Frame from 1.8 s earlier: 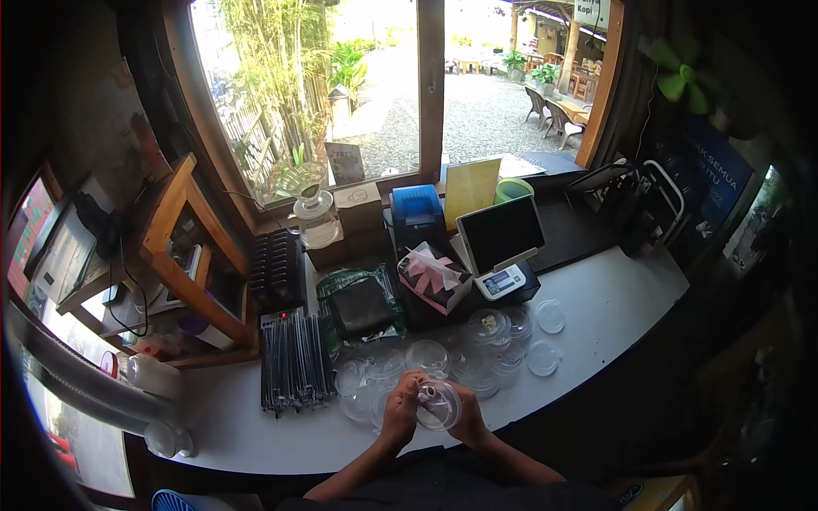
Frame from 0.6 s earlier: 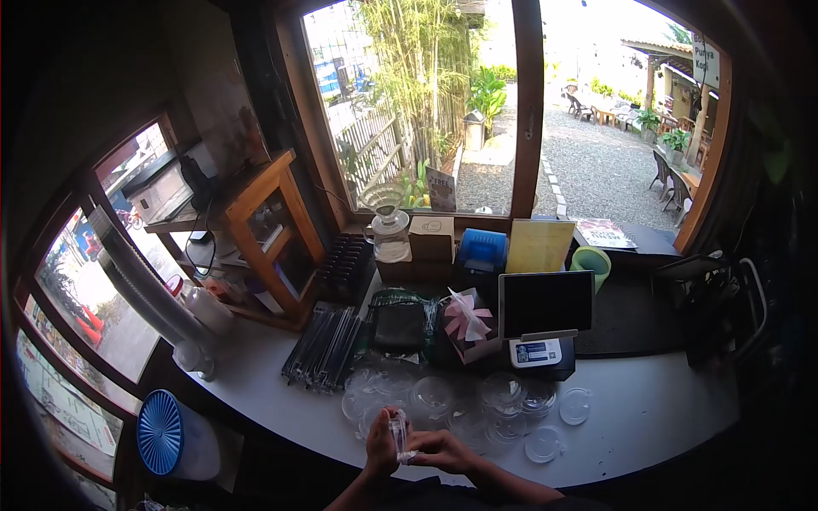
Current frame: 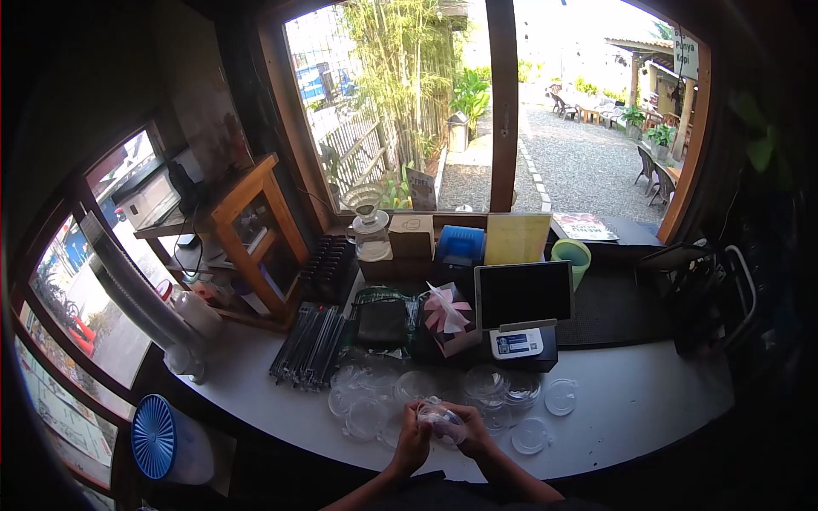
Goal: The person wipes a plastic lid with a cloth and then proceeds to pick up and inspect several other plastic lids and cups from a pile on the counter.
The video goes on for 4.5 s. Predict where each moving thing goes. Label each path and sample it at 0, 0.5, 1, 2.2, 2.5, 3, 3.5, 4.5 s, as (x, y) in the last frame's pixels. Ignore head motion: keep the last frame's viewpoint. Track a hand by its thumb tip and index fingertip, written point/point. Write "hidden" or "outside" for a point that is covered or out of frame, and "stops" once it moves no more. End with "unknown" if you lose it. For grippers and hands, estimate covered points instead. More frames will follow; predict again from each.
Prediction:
small white wiping tissue: (435, 415) (444, 411) (434, 425) (448, 424) (446, 430) (443, 440) (490, 396) (599, 388)
clear plastic cup lid: (442, 423) (449, 429) (434, 424) (452, 428) (444, 425) (444, 427) (411, 392) (412, 393)
left hand: (424, 418)/(427, 405) (433, 416)/(441, 410) (421, 408)/(421, 404) (441, 414)/(442, 408) (426, 410)/(431, 407) (429, 416)/(434, 409) (411, 389)/(396, 374) (324, 412)/(310, 406)
right hand: (433, 425)/(427, 420) (446, 423)/(444, 411) (429, 440)/(422, 439) (436, 432)/(436, 421) (431, 444)/(428, 431) (455, 416)/(451, 408) (492, 398)/(495, 394) (601, 386)/(602, 382)

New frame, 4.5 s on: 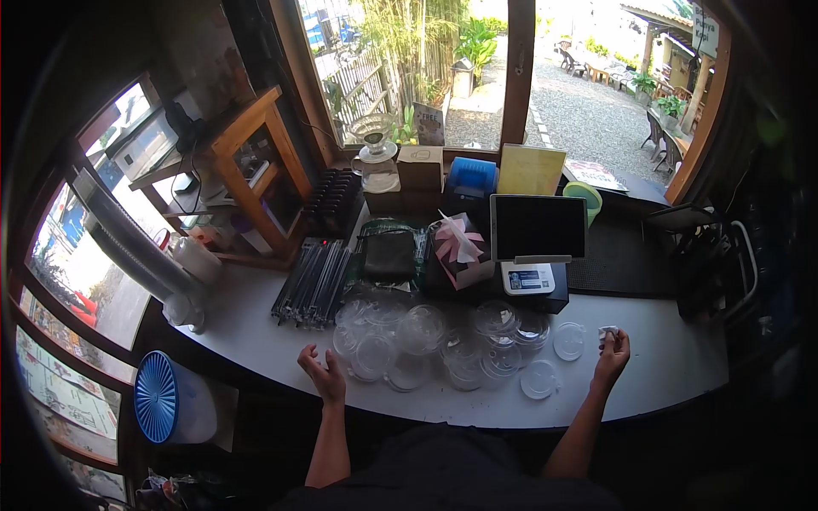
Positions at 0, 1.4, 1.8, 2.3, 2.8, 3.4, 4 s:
small white wiping tissue: (607, 336) (602, 351) (572, 339) (501, 283) (440, 309) stops
stack of clear plastic lids: hidden hidden hidden hidden hidden (326, 354) (313, 372)
clear plastic cup lid: hidden hidden hidden hidden hidden (379, 330) (318, 369)
left hand: (329, 352)/(314, 346) (338, 350)/(324, 342) (335, 343)/(323, 331) (348, 332)/(343, 317) (334, 344)/(328, 331) (337, 372)/(315, 342) (334, 391)/(294, 345)
right hand: (610, 333)/(611, 329) (597, 349)/(605, 344) (561, 342)/(568, 334) (484, 296)/(488, 281) (404, 340)/(418, 309) (383, 330)/(393, 313) (319, 365)/(326, 353)

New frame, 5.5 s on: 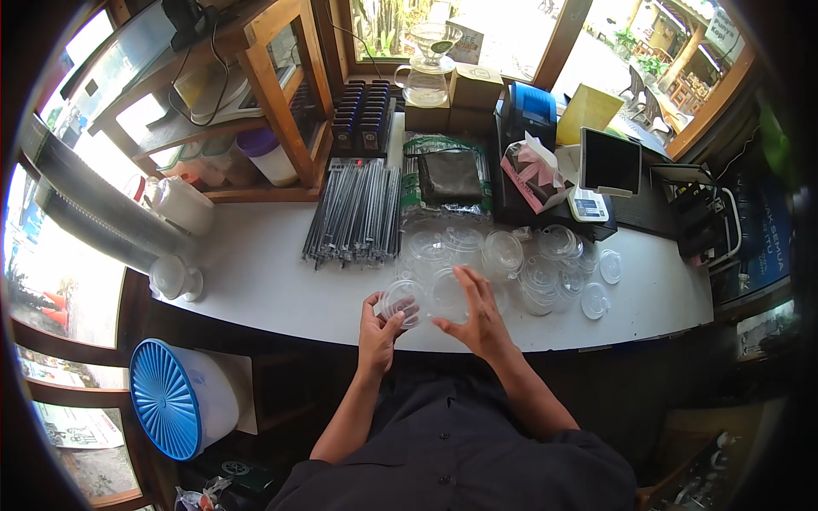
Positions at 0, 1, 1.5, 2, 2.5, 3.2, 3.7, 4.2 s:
stack of clear plastic lids: (404, 304) (415, 311) (412, 310) (417, 301) (434, 311) (406, 303) (397, 306) (404, 304)
clear plastic cup lid: (451, 294) (425, 315) hidden hidden hidden hidden hidden hidden
clear plastic cup lid: (487, 302) (487, 302) (484, 303) (481, 314) (447, 312) hidden hidden hidden
clear plastic cup lid: hidden hidden (447, 301) (447, 301) (447, 301) (447, 301) (446, 304) (460, 314)
left hand: (400, 312)/(387, 294) (414, 319)/(403, 303) (408, 317)/(397, 303) (424, 317)/(410, 303) (438, 339)/(428, 318) (408, 323)/(400, 309) (398, 320)/(391, 305) (409, 324)/(401, 311)
right hand: (437, 323)/(459, 269) (421, 340)/(432, 290) (475, 325)/(488, 287) (468, 334)/(487, 293) (438, 323)/(453, 293) (436, 315)/(454, 287) (439, 328)/(453, 300) (454, 323)/(461, 294)

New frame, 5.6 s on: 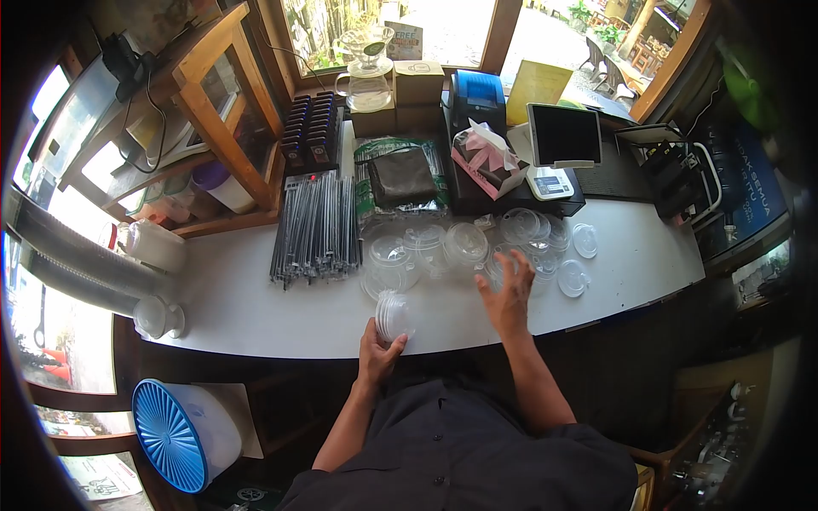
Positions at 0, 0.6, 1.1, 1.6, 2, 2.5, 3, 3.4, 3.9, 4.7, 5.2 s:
stack of clear plastic lids: (394, 316) (393, 315) (405, 309) (410, 314) (437, 311) (496, 298) (514, 303) (519, 314) (469, 325) (437, 310) (437, 310)
clear plastic cup lid: (504, 268) (511, 266) (416, 310) hidden hidden hidden hidden hidden hidden hidden hidden
clear plastic cup lid: hidden hidden hidden hidden hidden (544, 263) (544, 263) (544, 263) (544, 263) (524, 277) (457, 310)
left hand: (406, 334)/(394, 321) (402, 335)/(391, 316) (407, 335)/(400, 301) (425, 342)/(411, 315) (448, 339)/(439, 318) (514, 323)/(507, 304) (533, 318)/(521, 292) (540, 320)/(522, 304) (489, 326)/(470, 314) (443, 307)/(415, 280) (449, 301)/(455, 277)
right hand: (480, 280)/(497, 256) (500, 277)/(519, 250) (409, 336)/(426, 291) (412, 340)/(424, 292) (444, 335)/(455, 288) (515, 315)/(516, 270) (549, 309)/(539, 272) (550, 315)/(543, 290) (550, 285)/(553, 258) (545, 273)/(545, 273) (463, 321)/(464, 291)

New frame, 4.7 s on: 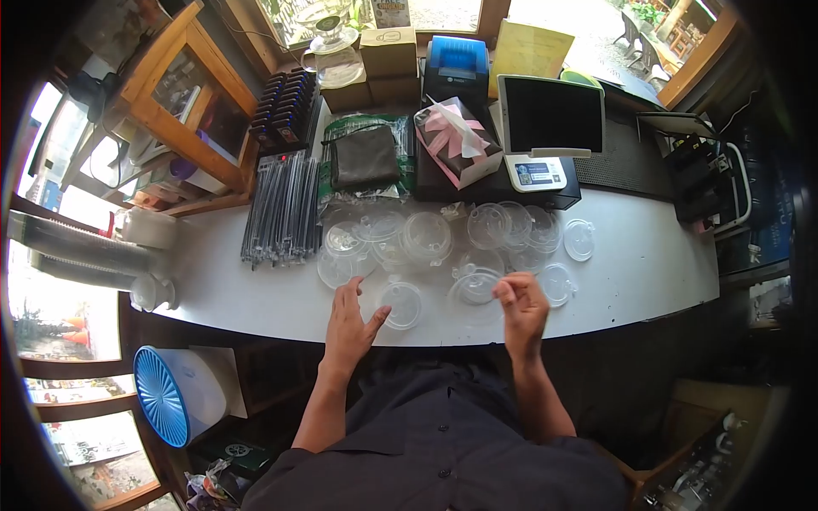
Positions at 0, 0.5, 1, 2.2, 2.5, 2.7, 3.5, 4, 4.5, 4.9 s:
stack of clear plastic lids: (400, 304) (400, 304) (417, 323) (412, 310) (414, 309) (413, 309) (422, 308) (415, 306) (418, 305) (423, 306)
clear plastic cup lid: (479, 285) (392, 315) (397, 306) hidden hidden hidden hidden hidden hidden hidden
clear plastic cup lid: hidden (474, 269) (474, 269) (481, 272) (485, 279) (459, 289) (394, 305) (391, 304) (393, 306) hidden
left hand: (385, 307)/(358, 276) (370, 311)/(399, 277) (383, 313)/(388, 278) (385, 302)/(380, 283) (384, 305)/(380, 285) (379, 313)/(371, 288) (387, 314)/(385, 282) (384, 304)/(377, 282) (380, 302)/(379, 288) (384, 307)/(385, 289)
right hand: (499, 287)/(501, 286) (385, 333)/(396, 299) (404, 309)/(413, 292) (466, 279)/(494, 260) (469, 287)/(503, 265) (436, 301)/(483, 268) (407, 312)/(414, 296) (401, 303)/(414, 296) (400, 298)/(415, 294) (439, 303)/(447, 285)

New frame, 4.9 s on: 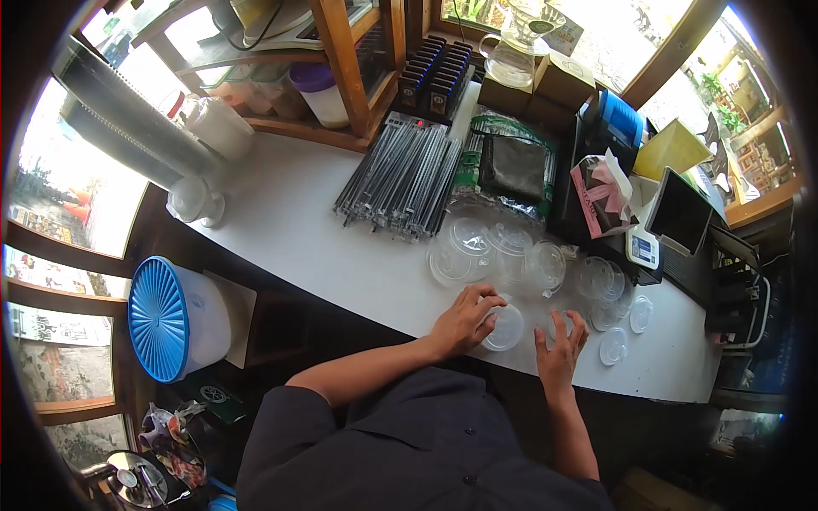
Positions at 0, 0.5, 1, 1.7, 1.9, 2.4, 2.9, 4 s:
clear plastic cup lid: (553, 326) (561, 324) (558, 320) (516, 324) (514, 322) (510, 319) (517, 318) (499, 326)
left hand: (493, 320)/(502, 303) (503, 321)/(509, 303) (503, 320)/(510, 302) (501, 315)/(509, 300) (499, 310)/(510, 297) (505, 308)/(508, 292) (512, 308)/(512, 288) (451, 316)/(460, 332)
right hand: (538, 332)/(553, 318) (549, 325)/(567, 311) (545, 322)/(573, 306) (520, 323)/(539, 309) (525, 319)/(533, 307) (519, 315)/(530, 314) (528, 315)/(538, 313) (513, 337)/(534, 292)

